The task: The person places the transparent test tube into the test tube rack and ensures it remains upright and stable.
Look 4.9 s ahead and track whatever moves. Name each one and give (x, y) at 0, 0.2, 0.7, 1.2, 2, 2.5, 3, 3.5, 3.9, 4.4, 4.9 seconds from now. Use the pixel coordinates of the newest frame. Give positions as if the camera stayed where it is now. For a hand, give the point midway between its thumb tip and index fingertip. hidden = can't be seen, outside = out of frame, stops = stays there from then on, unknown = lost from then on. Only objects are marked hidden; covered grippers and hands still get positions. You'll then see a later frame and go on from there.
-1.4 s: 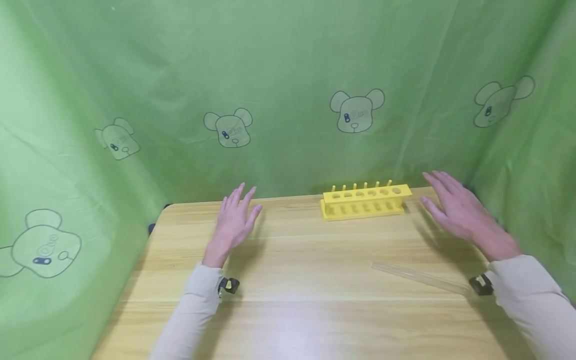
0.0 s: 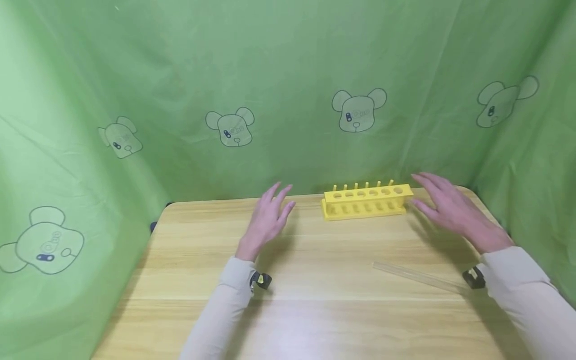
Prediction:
left hand: (307, 193) (312, 194) (321, 196) (327, 199) (338, 199) (348, 198) (357, 199) stops
right hand: (423, 187) (422, 188) (419, 189) (416, 192) (414, 193) (409, 194) (405, 194) (402, 195) stops

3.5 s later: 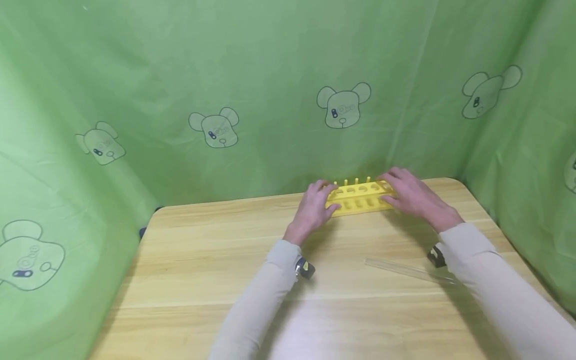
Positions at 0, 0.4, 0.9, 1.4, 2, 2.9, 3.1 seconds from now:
yellow test tube rack: (356, 197) (356, 196) (356, 196) (356, 197) (354, 199) (345, 203) (342, 205)
left hand: (352, 196) (352, 192) (351, 193) (351, 194) (349, 195) (339, 199) (336, 200)
right hand: (391, 190) (391, 189) (390, 189) (389, 190) (388, 191) (378, 195) (375, 197)

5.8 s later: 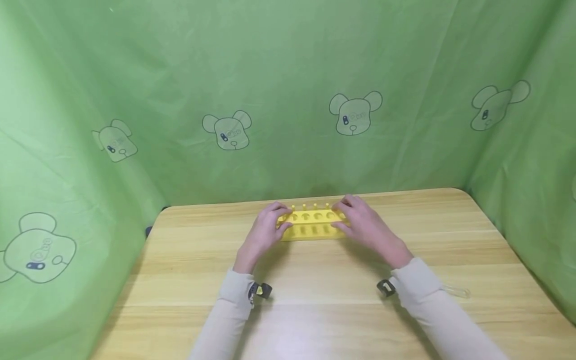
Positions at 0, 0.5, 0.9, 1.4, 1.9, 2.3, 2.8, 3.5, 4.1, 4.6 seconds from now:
right hand: (346, 216) (344, 216) (344, 216) (344, 217) (348, 216) (360, 220) (372, 231) (385, 249) (390, 262) (394, 268)

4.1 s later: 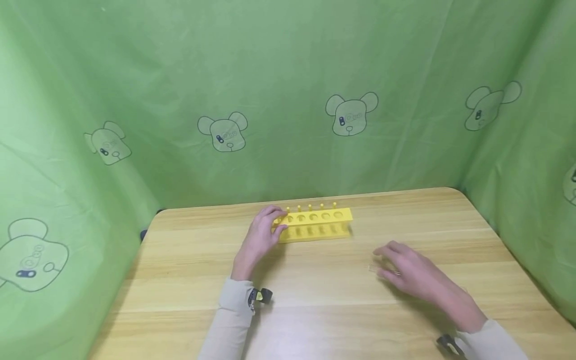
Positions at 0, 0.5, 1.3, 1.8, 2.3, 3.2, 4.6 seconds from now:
transparent test tube: (417, 279) (417, 279) (417, 279) (417, 280) (421, 278) (412, 255) (399, 235)
right hand: (388, 261) (392, 267) (394, 269) (395, 270) (398, 265) (401, 237) (397, 214)

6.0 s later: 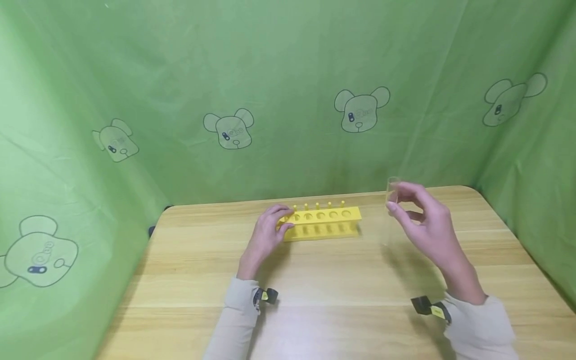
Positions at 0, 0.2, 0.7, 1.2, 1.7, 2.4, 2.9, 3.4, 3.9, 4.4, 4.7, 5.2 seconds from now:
transparent test tube: (390, 213) (387, 211) (382, 207) (376, 201) (365, 190) (354, 186) (347, 181) (338, 181) (332, 180) (327, 183) (324, 184) (322, 186)
right hand: (403, 198) (402, 196) (396, 193) (392, 187) (381, 176) (366, 173) (361, 168) (352, 167) (346, 166) (341, 169) (338, 170) (336, 171)

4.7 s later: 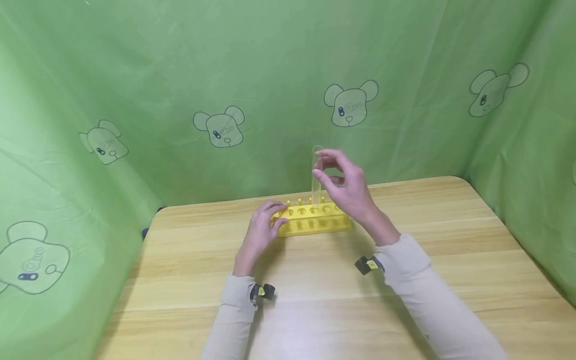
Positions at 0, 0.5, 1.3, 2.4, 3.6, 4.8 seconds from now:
transparent test tube: (316, 179) (314, 181) (312, 182) (312, 186) (312, 191) (312, 197)
right hand: (329, 165) (327, 166) (326, 168) (325, 171) (326, 176) (325, 182)

